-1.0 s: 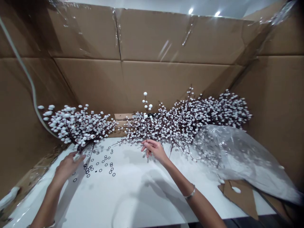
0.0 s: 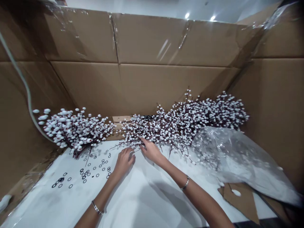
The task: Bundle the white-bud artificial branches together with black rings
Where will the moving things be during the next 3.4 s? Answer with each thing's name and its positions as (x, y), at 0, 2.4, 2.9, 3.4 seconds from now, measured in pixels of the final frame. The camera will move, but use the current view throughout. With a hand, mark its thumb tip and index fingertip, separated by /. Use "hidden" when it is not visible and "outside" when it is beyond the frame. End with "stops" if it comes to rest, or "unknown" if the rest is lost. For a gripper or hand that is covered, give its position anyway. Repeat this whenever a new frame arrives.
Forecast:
bunch of white-bud branches: hidden hidden (245, 106) (242, 90)
right hand: (142, 146)/(140, 139) (203, 116)/(203, 115) (231, 97)/(231, 98) (247, 74)/(247, 74)

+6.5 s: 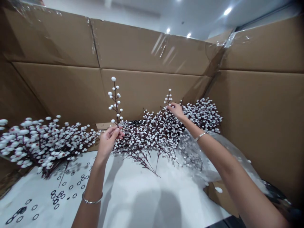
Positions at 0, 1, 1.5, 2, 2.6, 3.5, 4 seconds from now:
bunch of white-bud branches: (116, 104) (121, 118) (130, 111) (131, 111) (99, 101) (105, 101) (122, 107)
white-bud artificial branch: (169, 101) (142, 102) (139, 103) hidden hidden hidden hidden
white-bud artificial branch: hidden hidden hidden hidden hidden (177, 96) (144, 99)
left hand: (121, 128)/(122, 128) (131, 132)/(132, 133) (133, 135)/(134, 137) (134, 136)/(134, 139) (116, 130)/(117, 130) (120, 129)/(119, 131) (133, 132)/(132, 135)
right hand: (167, 106)/(168, 108) (138, 106)/(140, 109) (135, 109)/(137, 111) (144, 112)/(140, 107) (173, 125)/(173, 123) (174, 102)/(174, 100) (141, 105)/(141, 103)

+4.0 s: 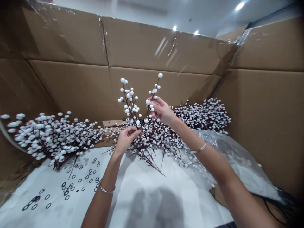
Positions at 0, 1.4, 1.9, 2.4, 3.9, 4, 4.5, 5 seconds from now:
bunch of white-bud branches: (131, 104) (119, 101) (119, 101) (119, 100) (115, 101) stops
clear plastic bag: (223, 160) (223, 160) (223, 160) (223, 160) (224, 169) (224, 169) (226, 167) (226, 167)
left hand: (142, 130)/(140, 133) (129, 126)/(128, 128) (128, 126)/(127, 128) (127, 126)/(127, 129) (124, 125)/(123, 126) stops
right hand: (151, 103)/(150, 101) (182, 127)/(181, 127) (186, 119)/(186, 119) (188, 135)/(191, 133) (188, 141)/(186, 139) (188, 138)/(188, 139) (202, 119)/(203, 124) (197, 131)/(197, 134)

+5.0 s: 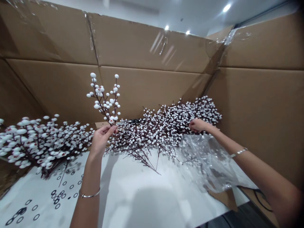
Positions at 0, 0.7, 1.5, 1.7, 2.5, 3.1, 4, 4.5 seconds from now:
bunch of white-bud branches: (106, 101) (107, 102) (105, 102) (106, 102) (125, 105) (130, 108) (125, 110) (128, 109)
white-bud artificial branch: hidden (222, 121) (218, 131) (221, 134) (183, 122) (150, 111) (143, 110) (141, 109)
left hand: (116, 126)/(116, 127) (117, 127)/(116, 129) (115, 127)/(115, 128) (115, 127)/(115, 128) (133, 129)/(132, 131) (138, 131)/(136, 135) stops
right hand: (190, 129)/(191, 131) (192, 121)/(193, 121) (201, 120)/(208, 123) (207, 131)/(219, 133) unknown

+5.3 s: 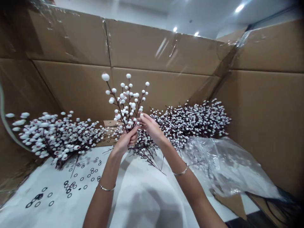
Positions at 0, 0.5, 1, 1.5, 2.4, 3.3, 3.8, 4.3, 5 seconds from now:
bunch of white-bud branches: (126, 104) (128, 108) (131, 106) (87, 104) (87, 103) (81, 103) (87, 103) (103, 104) (94, 102)
white-bud artificial branch: hidden hidden hidden hidden hidden (191, 95) (174, 92) (130, 95) (140, 94)
left hand: (139, 126)/(134, 134) (144, 135)/(134, 137) (142, 131)/(134, 135) (119, 118)/(120, 130) (119, 118)/(119, 130) (116, 118)/(116, 130) (122, 119)/(121, 130) (133, 122)/(133, 122) (125, 121)/(127, 124)
right hand: (140, 117)/(137, 115) (134, 124)/(133, 123) (135, 126)/(134, 124) (183, 118)/(184, 119) (193, 123)/(193, 125) (199, 105)/(198, 106) (179, 106)/(178, 108) (139, 116)/(137, 119) (146, 110)/(145, 113)

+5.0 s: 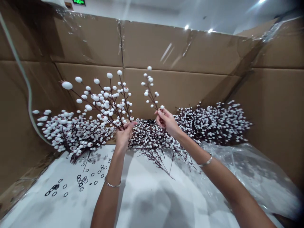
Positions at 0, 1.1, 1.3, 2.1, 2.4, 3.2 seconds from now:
bunch of white-bud branches: (107, 101) (102, 105) (101, 107) (122, 105) (125, 105) (128, 106)
white-bud artificial branch: (152, 94) (143, 110) (146, 107) hidden hidden hidden
left hand: (135, 121)/(136, 124) (133, 120)/(128, 131) (133, 119)/(130, 131) (139, 123)/(138, 132) (140, 124)/(140, 133) (146, 127)/(139, 136)
right hand: (158, 111)/(156, 114) (140, 131)/(137, 133) (141, 129)/(138, 129) (134, 127)/(133, 128) (136, 128)/(138, 127) (144, 115)/(144, 111)

